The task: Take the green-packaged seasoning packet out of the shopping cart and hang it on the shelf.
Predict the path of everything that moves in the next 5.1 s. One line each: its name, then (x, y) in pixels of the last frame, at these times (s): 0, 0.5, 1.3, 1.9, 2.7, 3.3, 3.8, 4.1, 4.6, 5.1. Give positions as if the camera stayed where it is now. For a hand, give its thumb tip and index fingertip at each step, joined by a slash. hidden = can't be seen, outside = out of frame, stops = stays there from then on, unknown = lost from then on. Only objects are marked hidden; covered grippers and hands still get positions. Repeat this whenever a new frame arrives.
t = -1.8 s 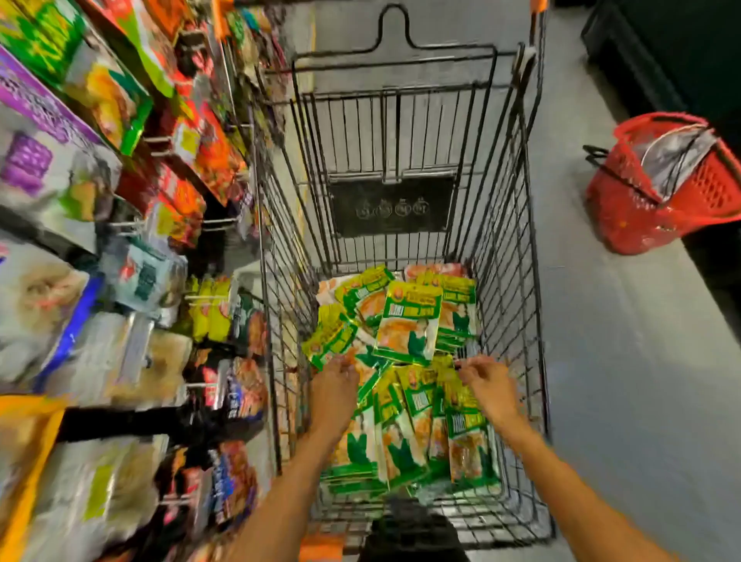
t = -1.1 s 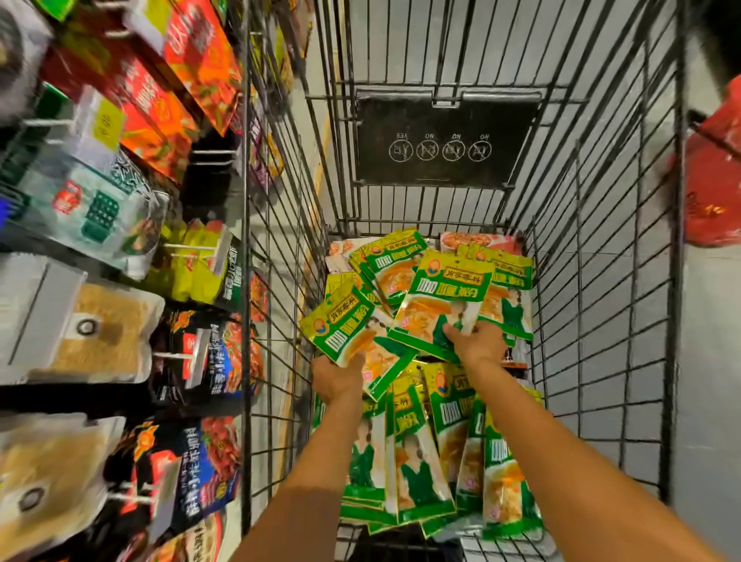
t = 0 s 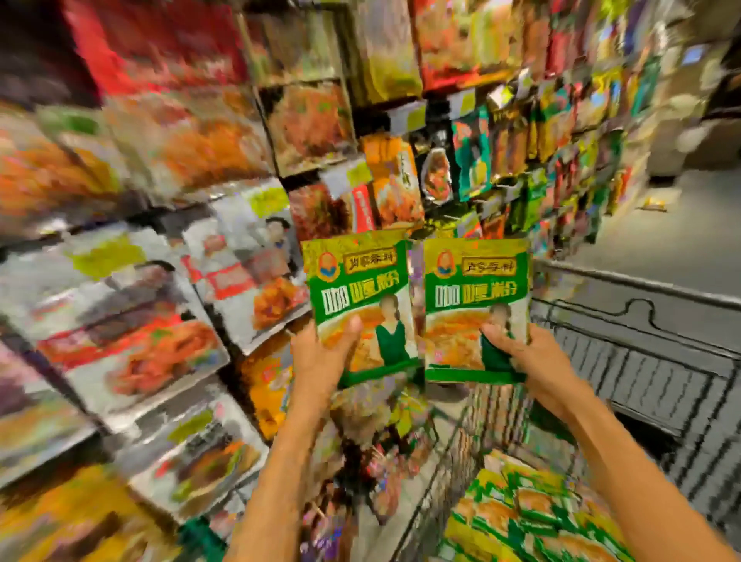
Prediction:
green curry powder packet: (476, 311) (123, 245) outside outside hidden hidden hidden hidden hidden hidden
green curry powder packet: (360, 307) outside outside outside outside outside outside outside outside outside
left hand: (357, 315)/(353, 309) outside unknown
right hand: (480, 325)/(481, 328) (91, 273)/(116, 276) outside outside outside outside outside outside outside (425, 390)/(413, 410)

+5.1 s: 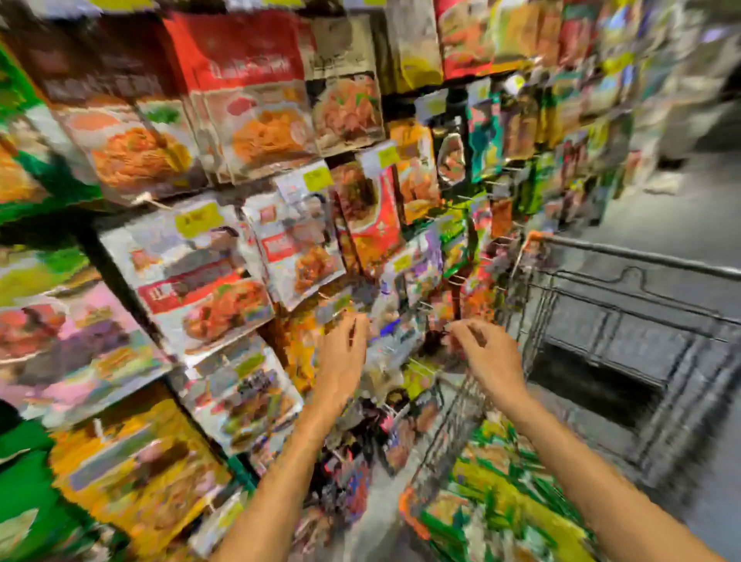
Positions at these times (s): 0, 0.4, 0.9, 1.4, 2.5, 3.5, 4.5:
green curry powder packet: hidden outside outside outside (563, 512) (174, 183) outside
green curry powder packet: hidden (460, 512) (460, 512) (489, 538) (489, 469) outside outside
left hand: (363, 318)/(373, 335) (488, 408)/(494, 422) (470, 495)/(463, 499) (479, 518)/(477, 497) (490, 466)/(483, 461) outside outside
right hand: (451, 329)/(442, 343) (578, 473)/(569, 472) outside outside (561, 515)/(569, 522) (177, 186)/(184, 189) outside

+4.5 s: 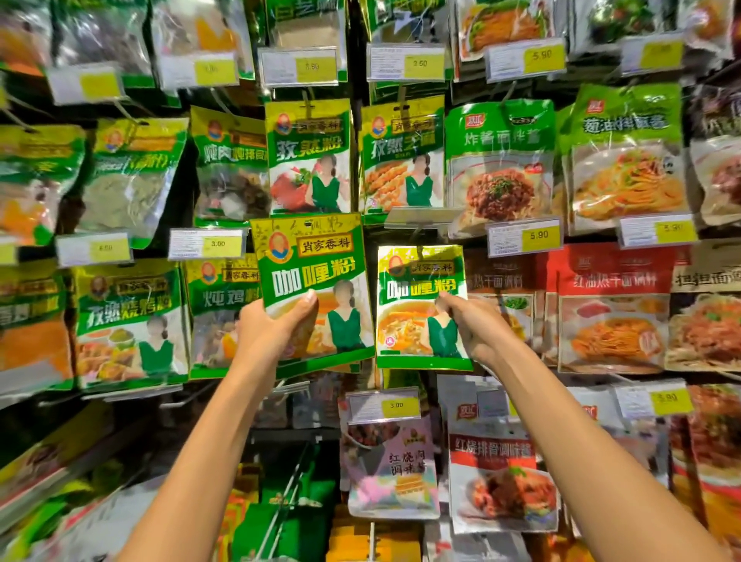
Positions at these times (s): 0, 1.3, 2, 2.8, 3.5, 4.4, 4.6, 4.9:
green curry powder packet: (313, 292) (416, 322) (423, 304) (414, 299) (427, 314) hidden hidden hidden
left hand: (314, 291)/(307, 289) (323, 262)/(319, 259) (324, 244)/(314, 221) (324, 246)/(314, 223) (529, 440)/(526, 423) outside outside outside
right hand: (435, 296)/(433, 307) (434, 304)/(431, 318) (438, 289)/(442, 296) (440, 293)/(450, 294) (672, 522)/(652, 526) unknown

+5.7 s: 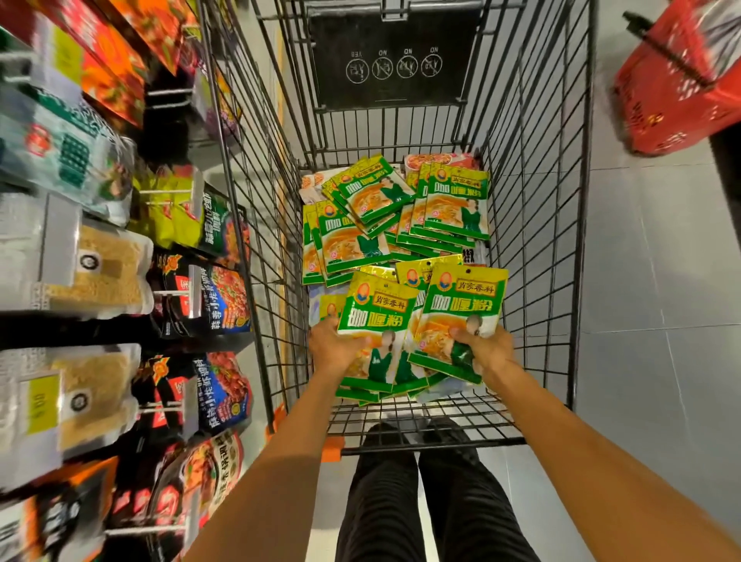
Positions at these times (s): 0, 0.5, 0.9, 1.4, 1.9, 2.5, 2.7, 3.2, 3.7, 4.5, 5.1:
green curry powder packet: (457, 321) (447, 236) hidden hidden hidden hidden hidden hidden hidden hidden hidden
green curry powder packet: (375, 330) (307, 267) hidden hidden hidden hidden hidden hidden hidden hidden hidden
left hand: (370, 338)/(357, 328) (298, 266)/(289, 256) unknown
right hand: (450, 334)/(464, 324) (450, 241)/(453, 240) unknown

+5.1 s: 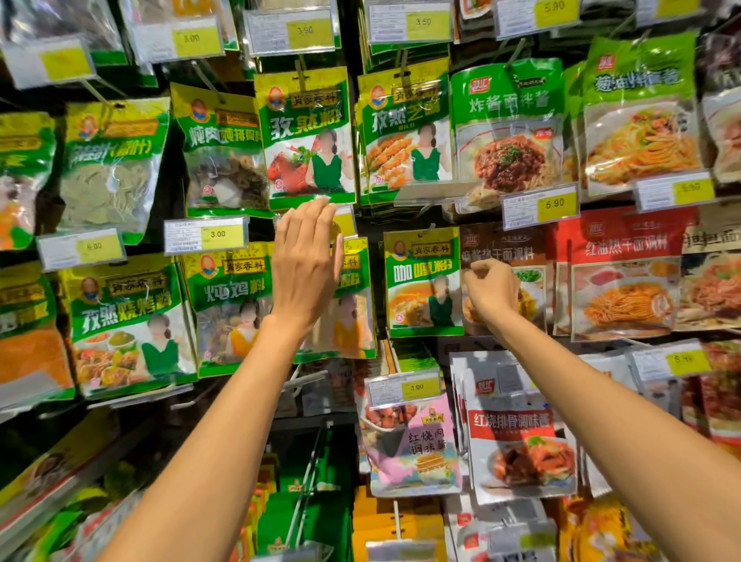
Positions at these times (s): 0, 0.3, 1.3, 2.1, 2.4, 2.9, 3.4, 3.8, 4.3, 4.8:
green curry powder packet: hidden hidden outside outside outside outside outside (540, 320) (433, 278) (435, 285)
green curry powder packet: hidden hidden outside outside outside outside (669, 443) (425, 311) (332, 280) (332, 275)
left hand: (338, 233)/(328, 206) (462, 324)/(458, 305) outside outside outside outside (659, 456)/(647, 438) (419, 320)/(413, 313) (329, 282)/(323, 276) (331, 279)/(319, 270)
right hand: (468, 269)/(470, 269) (566, 342)/(552, 348) unknown

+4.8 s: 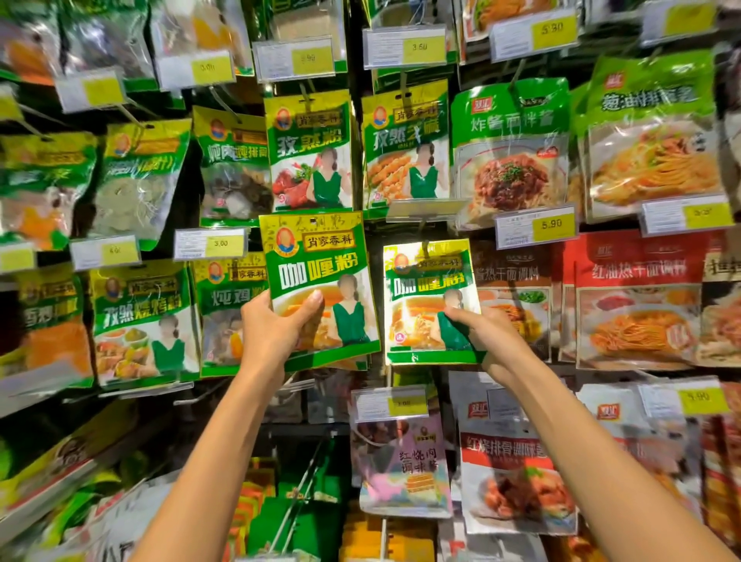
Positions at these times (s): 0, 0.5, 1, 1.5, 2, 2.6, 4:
green curry powder packet: (320, 287) (332, 296) (406, 312) (436, 306) (431, 306) (426, 297) hidden
left hand: (319, 291)/(308, 281) (331, 300)/(322, 292) (403, 318)/(396, 314) (330, 230)/(317, 204) (326, 240)/(314, 219) (327, 241)/(316, 218) outside
right hand: (441, 308)/(440, 310) (441, 309)/(446, 316) (426, 303)/(418, 309) (454, 298)/(450, 304) (446, 295)/(447, 309) (442, 292)/(460, 300) unknown

